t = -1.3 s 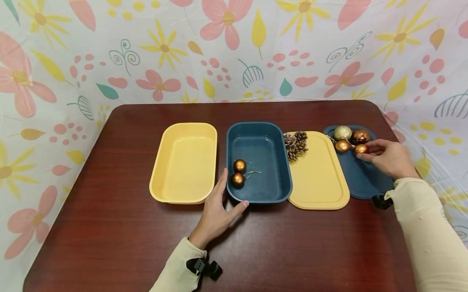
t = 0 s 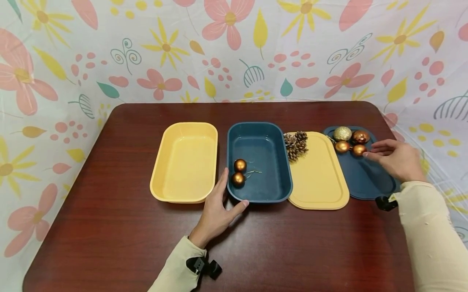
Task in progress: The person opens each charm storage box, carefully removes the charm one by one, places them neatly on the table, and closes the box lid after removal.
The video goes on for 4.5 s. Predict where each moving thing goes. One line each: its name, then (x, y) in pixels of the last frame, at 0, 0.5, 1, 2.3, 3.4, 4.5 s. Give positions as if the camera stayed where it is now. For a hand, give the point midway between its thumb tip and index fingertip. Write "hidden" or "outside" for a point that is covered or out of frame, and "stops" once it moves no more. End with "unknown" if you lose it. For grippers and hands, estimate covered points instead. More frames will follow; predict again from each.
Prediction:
right hand: (375, 151) (371, 149) (365, 141) (328, 134) (293, 129) (256, 139)

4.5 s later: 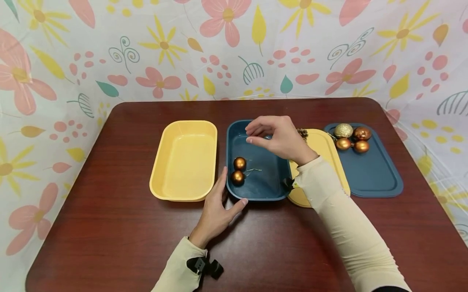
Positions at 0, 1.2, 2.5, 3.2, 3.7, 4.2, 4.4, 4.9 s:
small copper ball ornament: (239, 164) (239, 164) (239, 164) (239, 163) (240, 155) (247, 139) (255, 134) (279, 132)
right hand: (254, 137) (246, 155) (246, 166) (245, 166) (246, 158) (253, 141) (262, 137) (285, 134)

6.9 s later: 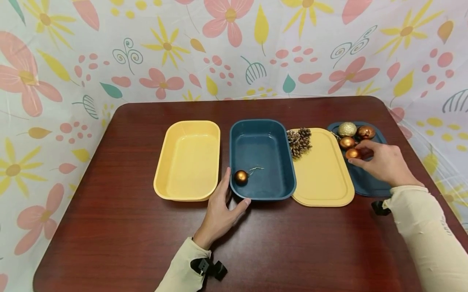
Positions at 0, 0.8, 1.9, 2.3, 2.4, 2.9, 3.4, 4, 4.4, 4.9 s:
small copper ball ornament: (352, 154) (352, 155) (362, 168) stops
right hand: (359, 156) (360, 156) (360, 153) (348, 150) (345, 149) (325, 149) (297, 145) (280, 134) (266, 135) (255, 140)

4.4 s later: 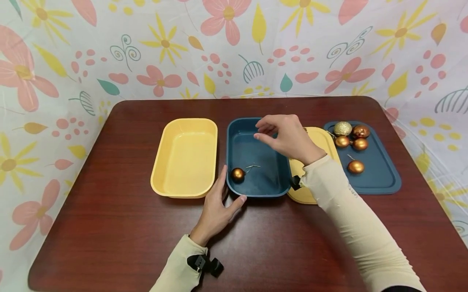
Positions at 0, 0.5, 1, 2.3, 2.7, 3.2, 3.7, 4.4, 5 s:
small copper ball ornament: (238, 175) (238, 175) (238, 175) (238, 175) (238, 175) (238, 173) (238, 173) (238, 162) (244, 150)
right hand: (263, 133) (252, 138) (245, 142) (240, 164) (241, 169) (243, 176) (244, 176) (244, 166) (251, 153)

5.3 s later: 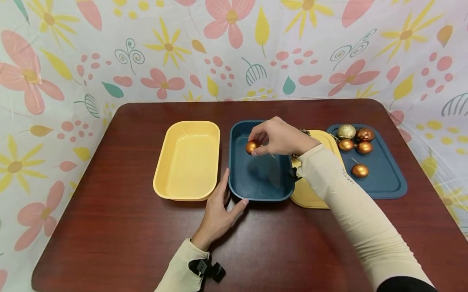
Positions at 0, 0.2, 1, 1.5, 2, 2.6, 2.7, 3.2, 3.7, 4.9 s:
small copper ball ornament: (252, 148) (257, 145) (277, 135) (298, 130) (320, 127) (345, 127) (348, 127) (355, 135) (358, 143) hidden
right hand: (258, 150) (263, 147) (283, 138) (305, 133) (326, 129) (350, 129) (353, 129) (361, 136) (363, 144) unknown

